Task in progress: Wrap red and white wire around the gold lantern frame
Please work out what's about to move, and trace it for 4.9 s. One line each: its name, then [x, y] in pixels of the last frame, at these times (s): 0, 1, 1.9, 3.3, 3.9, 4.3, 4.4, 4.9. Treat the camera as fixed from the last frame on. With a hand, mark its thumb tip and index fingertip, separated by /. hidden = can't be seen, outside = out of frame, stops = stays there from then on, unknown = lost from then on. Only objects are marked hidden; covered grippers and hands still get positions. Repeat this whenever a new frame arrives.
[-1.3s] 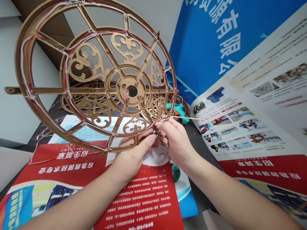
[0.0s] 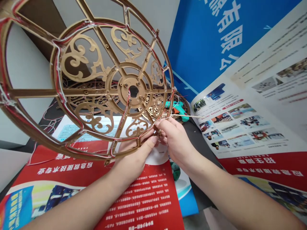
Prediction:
left hand: [156, 136]/[160, 127] [156, 135]/[160, 128] [156, 135]/[160, 128] [156, 137]/[159, 127] [157, 135]/[159, 127] [156, 134]/[157, 126] [154, 133]/[154, 127] [156, 135]/[157, 129]
right hand: [154, 123]/[161, 127] [154, 121]/[160, 127] [156, 121]/[160, 128] [155, 120]/[158, 125] [151, 123]/[160, 127] [153, 121]/[160, 127] [158, 118]/[164, 122] [161, 122]/[164, 106]

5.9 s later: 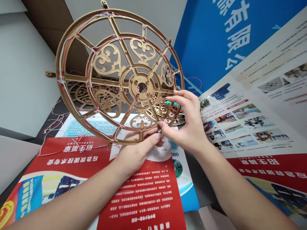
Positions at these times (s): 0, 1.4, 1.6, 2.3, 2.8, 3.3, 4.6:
gold lantern frame: [137, 86] [133, 89] [132, 89] [133, 87] [127, 88] [128, 89] [133, 85]
red and white wire: [166, 112] [165, 119] [159, 118] [166, 116] [160, 115] stops
left hand: [162, 134]/[164, 128] [158, 128]/[158, 125] [158, 129]/[158, 125] [159, 129]/[159, 126] [156, 129]/[160, 127] [158, 130]/[159, 123] [161, 132]/[162, 125]
right hand: [164, 123]/[167, 101] [166, 120]/[166, 121] [161, 121]/[159, 122] [166, 120]/[165, 123] [159, 122]/[165, 134] [158, 118]/[159, 125] [157, 116]/[163, 127]

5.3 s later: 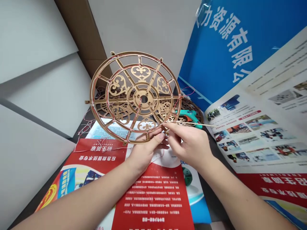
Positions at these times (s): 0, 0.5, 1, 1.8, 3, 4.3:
gold lantern frame: [142, 99] [141, 100] [140, 101] [141, 100] [145, 99] [135, 96]
red and white wire: [166, 124] [169, 122] [159, 138] [173, 121] [179, 119] [188, 118]
right hand: [172, 133]/[164, 126] [172, 127]/[169, 119] [160, 145]/[161, 149] [174, 123]/[177, 130] [181, 119]/[182, 121] [194, 117]/[192, 120]

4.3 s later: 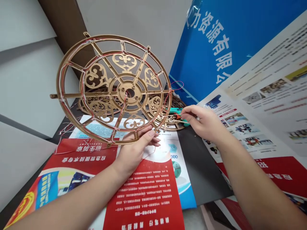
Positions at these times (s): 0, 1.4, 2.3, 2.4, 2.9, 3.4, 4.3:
gold lantern frame: [127, 93] [133, 98] [138, 97] [138, 98] [138, 98] [123, 95] [131, 96]
red and white wire: [178, 116] [181, 90] [180, 96] [180, 96] [179, 102] [157, 121] [168, 114]
left hand: [155, 131]/[156, 128] [153, 132]/[154, 132] [155, 133]/[155, 134] [155, 133]/[155, 134] [155, 133]/[156, 134] [150, 129]/[152, 126] [153, 132]/[153, 129]
right hand: [184, 114]/[182, 117] [193, 83]/[188, 76] [184, 95]/[182, 98] [184, 94]/[184, 99] [187, 98]/[187, 96] [155, 124]/[161, 136] [172, 107]/[165, 112]

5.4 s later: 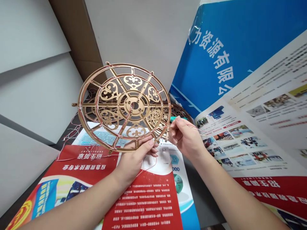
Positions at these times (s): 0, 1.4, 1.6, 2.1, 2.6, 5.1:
gold lantern frame: [133, 105] [153, 93] [158, 95] [159, 102] [160, 105] [149, 150]
red and white wire: [173, 122] [198, 120] [195, 131] [189, 133] [190, 136] [190, 172]
left hand: [155, 141]/[155, 140] [164, 143]/[163, 143] [164, 145]/[162, 142] [158, 148]/[156, 144] [155, 141]/[151, 146] outside
right hand: [176, 117]/[173, 128] [201, 119]/[196, 120] [196, 130]/[190, 133] [190, 133]/[187, 136] [189, 135]/[185, 138] [186, 177]/[189, 182]

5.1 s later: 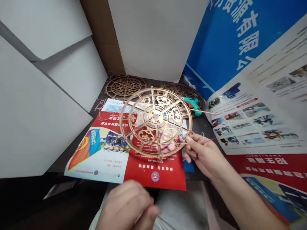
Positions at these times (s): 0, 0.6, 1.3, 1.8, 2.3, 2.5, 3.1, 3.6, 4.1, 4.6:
gold lantern frame: [155, 118] [157, 133] [156, 133] [155, 133] stops
red and white wire: [188, 135] [187, 150] [188, 153] [200, 149] [173, 155] [171, 155] [169, 153] stops
left hand: [155, 206]/[157, 215] [151, 162]/[152, 155] [151, 163]/[159, 158] [155, 163]/[159, 157] [154, 160]/[158, 156] [153, 161]/[158, 156] [153, 161]/[159, 157] [152, 162]/[159, 156] [149, 163]/[158, 156] [149, 162]/[158, 155]
right hand: [184, 137]/[187, 144] [181, 151]/[187, 160] [184, 155]/[186, 153] [213, 159]/[221, 155] [177, 154]/[176, 153] [178, 152]/[178, 155] [177, 151]/[175, 152] stops

